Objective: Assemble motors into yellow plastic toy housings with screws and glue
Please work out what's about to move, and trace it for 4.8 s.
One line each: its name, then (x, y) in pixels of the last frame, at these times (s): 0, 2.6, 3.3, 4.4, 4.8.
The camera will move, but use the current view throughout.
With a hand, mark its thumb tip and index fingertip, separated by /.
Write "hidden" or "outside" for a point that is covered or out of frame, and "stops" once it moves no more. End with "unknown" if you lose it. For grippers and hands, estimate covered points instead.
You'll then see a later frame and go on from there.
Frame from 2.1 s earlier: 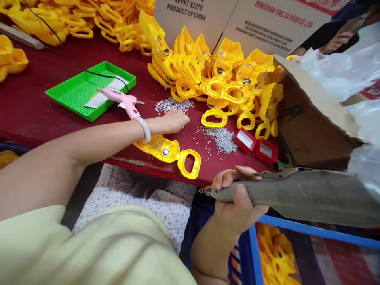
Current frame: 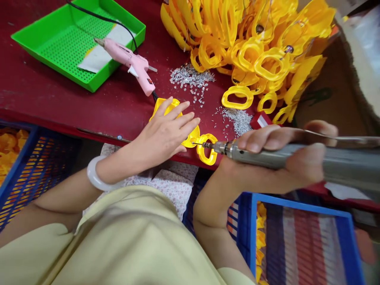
grey electric screwdriver: (297, 158) (338, 181) (338, 181) (338, 181) outside
yellow plastic toy housing: (187, 135) (191, 131) (180, 138) stops
left hand: (182, 144)/(200, 126) (179, 146)/(192, 141) (174, 118)/(173, 121) (180, 116)/(183, 119) (180, 118)/(182, 117)
right hand: (306, 148)/(319, 130) (228, 146)/(232, 135) (201, 142)/(201, 135) unknown

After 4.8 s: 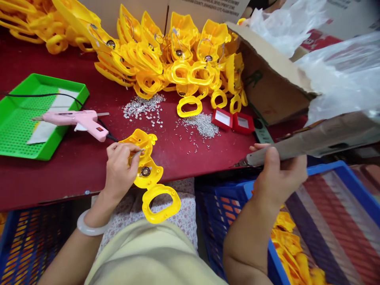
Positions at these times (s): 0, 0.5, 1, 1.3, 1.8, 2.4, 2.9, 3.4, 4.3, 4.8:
grey electric screwdriver: (315, 141) (237, 89) (232, 164) (206, 224) (198, 224) (210, 218) (227, 198) (209, 132) (219, 92) (204, 86)
yellow plastic toy housing: (147, 171) (146, 171) (141, 175) (136, 177) (136, 177) (140, 178) (150, 172) (147, 171) stops
left hand: (138, 153)/(140, 152) (142, 157)/(141, 153) (134, 171)/(136, 165) (151, 190)/(154, 193) (141, 189)/(147, 199) (140, 182)/(143, 172) (142, 154)/(143, 156) (142, 150)/(141, 153) stops
right hand: (268, 148)/(273, 141) (194, 100)/(201, 99) (219, 159)/(227, 138) unknown

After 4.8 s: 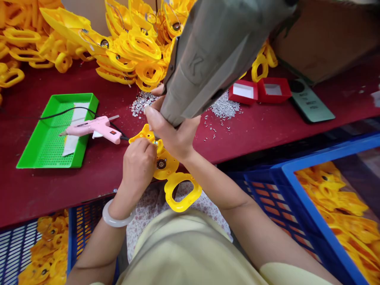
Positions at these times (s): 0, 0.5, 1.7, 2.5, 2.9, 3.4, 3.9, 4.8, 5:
grey electric screwdriver: (208, 55) (182, 52) (273, 169) stops
left hand: (152, 147)/(154, 152) (156, 146)/(156, 150) (140, 160)/(140, 156) (173, 205)/(171, 198) (172, 201)/(171, 199) (167, 177)/(163, 174) (157, 181)/(161, 181) (163, 181)/(162, 181) (162, 181)/(163, 181)
right hand: (138, 109)/(149, 104) (134, 109)/(140, 106) (318, 159)/(335, 144) (173, 189)/(174, 190) (171, 195)/(174, 196) (178, 183)/(183, 186) (181, 149)/(184, 149) (181, 151)/(185, 153) (177, 153)/(179, 145)

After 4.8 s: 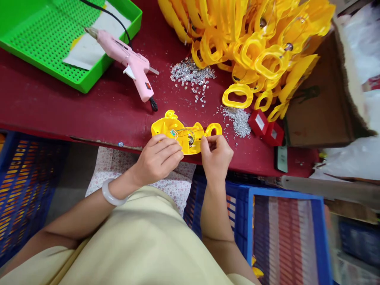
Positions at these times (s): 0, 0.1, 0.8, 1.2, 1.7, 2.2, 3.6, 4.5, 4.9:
left hand: (181, 156)/(183, 156) (181, 156)/(183, 156) (180, 155)/(183, 156) (180, 153)/(182, 155) (181, 153)/(181, 154) (181, 151)/(182, 153) (186, 150)/(184, 151) (166, 137)/(168, 131) (172, 128)/(177, 121)
right hand: (204, 138)/(205, 142) (205, 138)/(208, 132) (210, 146)/(202, 138) (211, 149)/(201, 138) (211, 149)/(200, 140) (204, 146)/(192, 141) (206, 148)/(195, 145) (207, 147)/(194, 145) (204, 145)/(189, 144)

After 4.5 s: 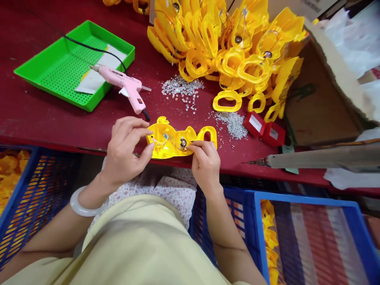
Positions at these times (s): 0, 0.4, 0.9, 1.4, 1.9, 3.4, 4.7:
yellow plastic toy housing: (180, 142) (179, 142) (180, 143) (180, 143) (194, 128) (133, 136) (25, 147)
pink hot glue gun: (123, 83) (123, 83) (123, 83) (123, 83) (123, 83) (123, 83) (147, 80)
left hand: (152, 142)/(154, 137) (158, 134)/(163, 128) (167, 128)/(166, 114) (165, 131)/(165, 127) (163, 139)/(162, 141) (173, 147)/(173, 147) (71, 126)/(79, 129)
right hand: (196, 150)/(184, 149) (194, 148)/(180, 149) (193, 149)/(181, 149) (199, 150)/(187, 149) (196, 168)/(201, 151) (178, 148)/(176, 148) (131, 106)/(132, 103)

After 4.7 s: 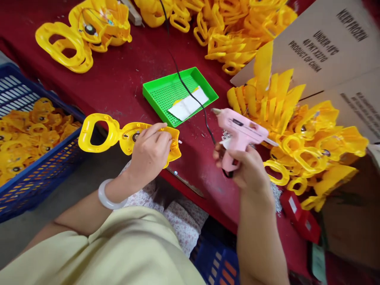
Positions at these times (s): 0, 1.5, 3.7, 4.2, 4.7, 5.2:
yellow plastic toy housing: (131, 139) (131, 138) hidden (204, 156) (198, 155) (197, 154)
pink hot glue gun: (240, 132) (213, 151) (208, 105) stops
right hand: (225, 150)/(221, 144) (204, 170)/(203, 170) unknown

